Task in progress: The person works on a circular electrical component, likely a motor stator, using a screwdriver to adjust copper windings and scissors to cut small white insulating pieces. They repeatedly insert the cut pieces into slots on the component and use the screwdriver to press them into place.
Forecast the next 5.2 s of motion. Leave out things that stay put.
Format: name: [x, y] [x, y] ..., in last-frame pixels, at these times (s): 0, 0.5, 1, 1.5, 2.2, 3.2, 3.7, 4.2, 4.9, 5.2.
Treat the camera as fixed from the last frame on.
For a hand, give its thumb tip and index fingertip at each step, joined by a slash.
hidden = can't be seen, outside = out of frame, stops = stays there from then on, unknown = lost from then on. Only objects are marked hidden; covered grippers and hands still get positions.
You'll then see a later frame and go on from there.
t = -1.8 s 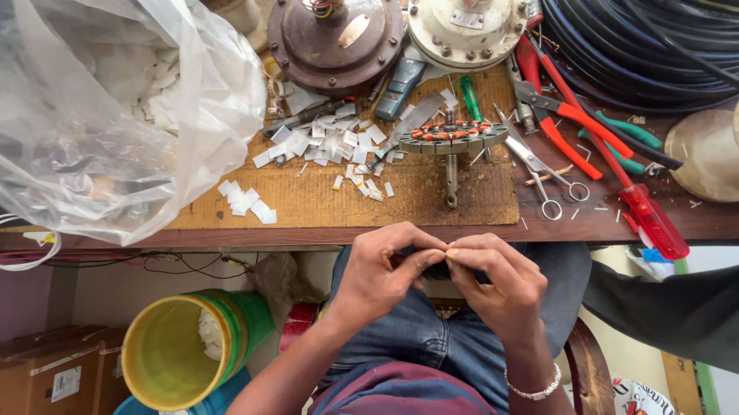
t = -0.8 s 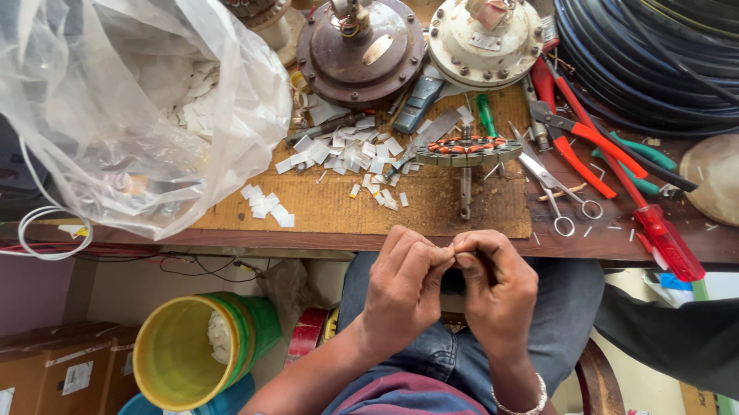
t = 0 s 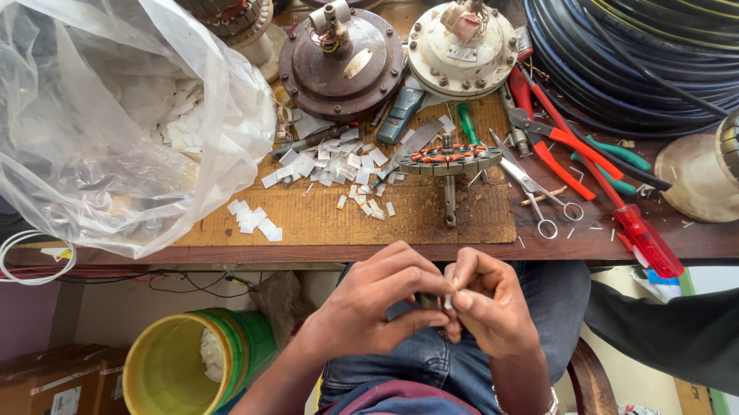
round motor stator with copper windings and shaft: [449, 160] [449, 160] [449, 160] [446, 151] [446, 133] [454, 130] [453, 135] [449, 138] [456, 146] [458, 147]
small white insulating piece: [448, 302] [446, 301] [538, 250] [479, 189] [456, 166] [481, 145] [472, 156] [462, 153] [467, 159] [469, 161]
left hand: [442, 319]/[443, 290] [444, 302]/[444, 296] [442, 208]/[445, 150] [441, 161]/[444, 135] [449, 162]/[453, 131] [454, 158]/[467, 129] [456, 162]/[468, 132] [456, 164]/[467, 136] [460, 174]/[469, 154] [465, 176]/[468, 151]
right hand: [458, 294]/[457, 286] [462, 294]/[456, 290] [544, 252]/[539, 247] [482, 186]/[490, 183] [460, 164]/[470, 158] [483, 144]/[499, 142] [476, 151]/[479, 146] [472, 155]/[473, 145] [477, 157]/[480, 154] [479, 161]/[477, 155]

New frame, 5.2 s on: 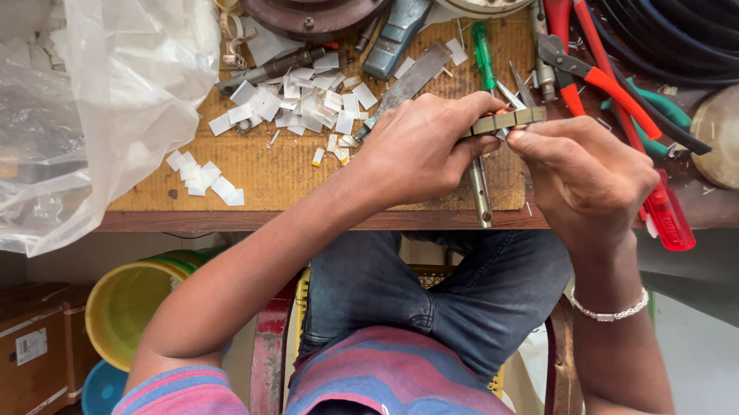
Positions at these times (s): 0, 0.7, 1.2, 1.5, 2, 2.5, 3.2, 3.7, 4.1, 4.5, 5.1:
round motor stator with copper windings and shaft: [497, 123] [499, 124] [496, 138] [489, 154] [478, 157] [483, 145] [481, 138] [480, 132] [480, 133] [476, 131] [481, 136]
left hand: [488, 145]/[498, 109] [486, 148]/[493, 115] [471, 159]/[496, 129] [466, 165]/[490, 131] [467, 193]/[484, 130] [483, 172]/[474, 124] [479, 168]/[470, 126] [477, 162]/[468, 121] [473, 161]/[467, 124] [461, 162]/[465, 126] [476, 161]/[463, 128]
right hand: [515, 133]/[517, 129] [512, 142]/[503, 136] [500, 161]/[509, 149] [478, 170]/[516, 129] [472, 172]/[501, 124] [485, 165]/[505, 133] [483, 155]/[500, 131] [485, 155]/[502, 127] [484, 151]/[501, 128] [483, 151]/[499, 120] [495, 164]/[521, 118]

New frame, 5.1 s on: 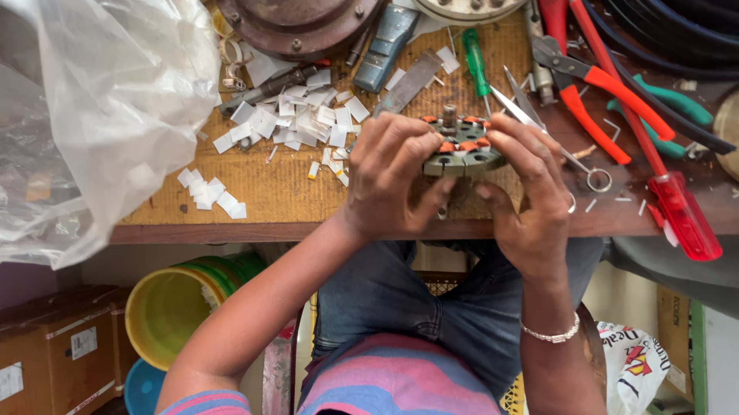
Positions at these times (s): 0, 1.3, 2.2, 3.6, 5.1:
round motor stator with copper windings and shaft: [456, 148] [446, 149] [453, 146] [442, 147] [444, 158]
green-handled screwdriver: [480, 82] [481, 74] [636, 141] [533, 175] [518, 212]
left hand: [454, 172]/[436, 141] [444, 180]/[441, 143] [462, 177]/[446, 145] [443, 178]/[458, 140] [440, 179]/[445, 148]
right hand: [473, 175]/[495, 128] [472, 77]/[492, 36] [657, 165]/[661, 142] [487, 176]/[531, 152] [480, 212]/[508, 199]

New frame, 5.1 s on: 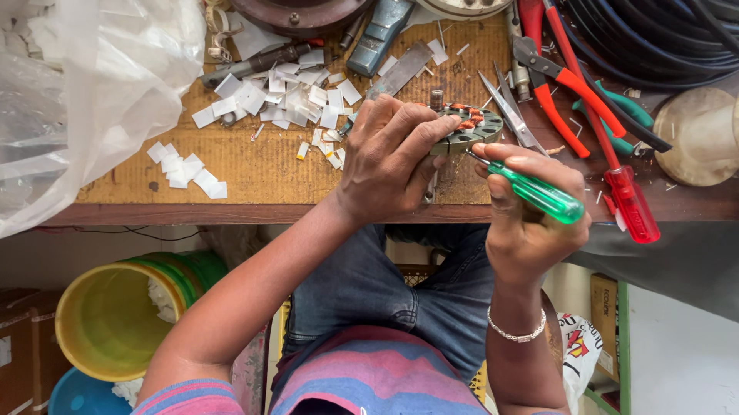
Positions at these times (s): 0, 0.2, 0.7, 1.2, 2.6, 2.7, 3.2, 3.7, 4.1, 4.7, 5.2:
round motor stator with copper windings and shaft: [450, 129] [451, 127] [448, 128] [452, 129] [444, 121] [441, 121] [482, 130] [481, 131] [479, 135] [471, 129] [469, 130]
green-handled screwdriver: [514, 183] [505, 207] [512, 200] [546, 193] [586, 201] [586, 200] [573, 194] [578, 182] [558, 184] [530, 200] [515, 214]
left hand: [444, 150]/[454, 118] [443, 154]/[454, 117] [444, 153]/[455, 117] [446, 153]/[451, 119] [432, 151]/[439, 114] [414, 149]/[433, 113] [472, 132]/[480, 117] [456, 141]/[498, 111] [456, 145]/[491, 114] [452, 136]/[490, 114] [457, 144]/[488, 120]
right hand: [491, 174]/[514, 164] [481, 186]/[501, 172] [487, 186]/[510, 171] [543, 193]/[563, 173] [596, 202]/[594, 186] [594, 202]/[596, 186] [576, 197]/[586, 180] [566, 185]/[600, 165] [543, 187]/[576, 169] [514, 192]/[544, 177] [496, 200]/[529, 191]

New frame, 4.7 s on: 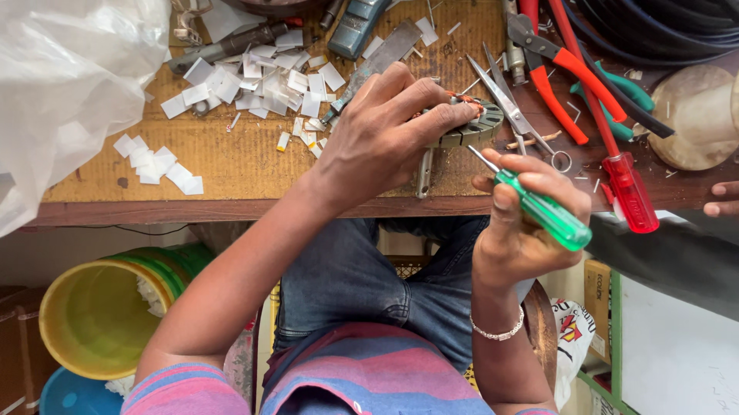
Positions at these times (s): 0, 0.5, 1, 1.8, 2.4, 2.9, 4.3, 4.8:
round motor stator with copper windings and shaft: [457, 122] [456, 123] [450, 121] [456, 125] [435, 118] [435, 118] [443, 121] [443, 121]
green-handled screwdriver: [523, 194] [509, 208] [547, 196] [524, 182] [548, 77] [459, 54] [459, 54] hidden
small white insulating piece: [193, 186] [193, 186] [193, 186] [193, 186] [193, 186] [193, 186] [193, 186] [215, 176]
left hand: [437, 130]/[476, 105] [443, 138]/[475, 111] [441, 134]/[467, 113] [447, 129]/[471, 110] [416, 151]/[457, 105] [412, 146]/[437, 100] [462, 186]/[451, 91] [240, 223]/[191, 188]
right hand: [503, 191]/[536, 172] [484, 198]/[521, 187] [512, 207]/[545, 179] [476, 187]/[507, 169] [525, 96]/[535, 88] [458, 146]/[461, 80] [557, 188]/[581, 170] unknown

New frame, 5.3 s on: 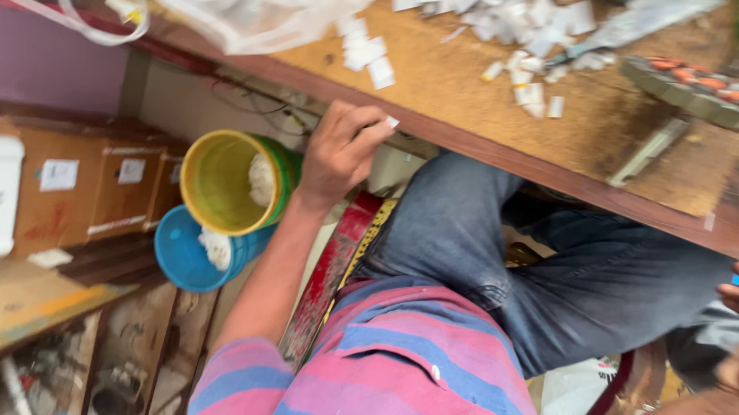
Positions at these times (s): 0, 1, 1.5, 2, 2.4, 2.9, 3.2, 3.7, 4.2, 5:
steel scissors: hidden [553, 249] [559, 244] [555, 241] [574, 238] [641, 262] [592, 265] [564, 264] [564, 260] outside
small white insulating piece: [391, 122] [593, 207] [589, 203] [583, 202] [575, 184] [579, 194] [597, 227] [607, 222] [608, 219] [558, 236]
left hand: [375, 139]/[390, 123] [615, 200]/[617, 195] [605, 196]/[607, 194] [598, 193]/[600, 196] [595, 176]/[593, 174] [592, 192]/[613, 172] [609, 216]/[618, 211] [632, 212]/[634, 212] [634, 209]/[634, 211] [570, 230]/[565, 227]
right hand: [704, 293]/outside [531, 319]/[522, 273] [530, 312]/[520, 268] [527, 311]/[519, 269] [532, 308]/[528, 276] [562, 302]/[571, 252] [538, 313]/[540, 260] [537, 335]/[520, 276] [530, 328]/[523, 284] outside

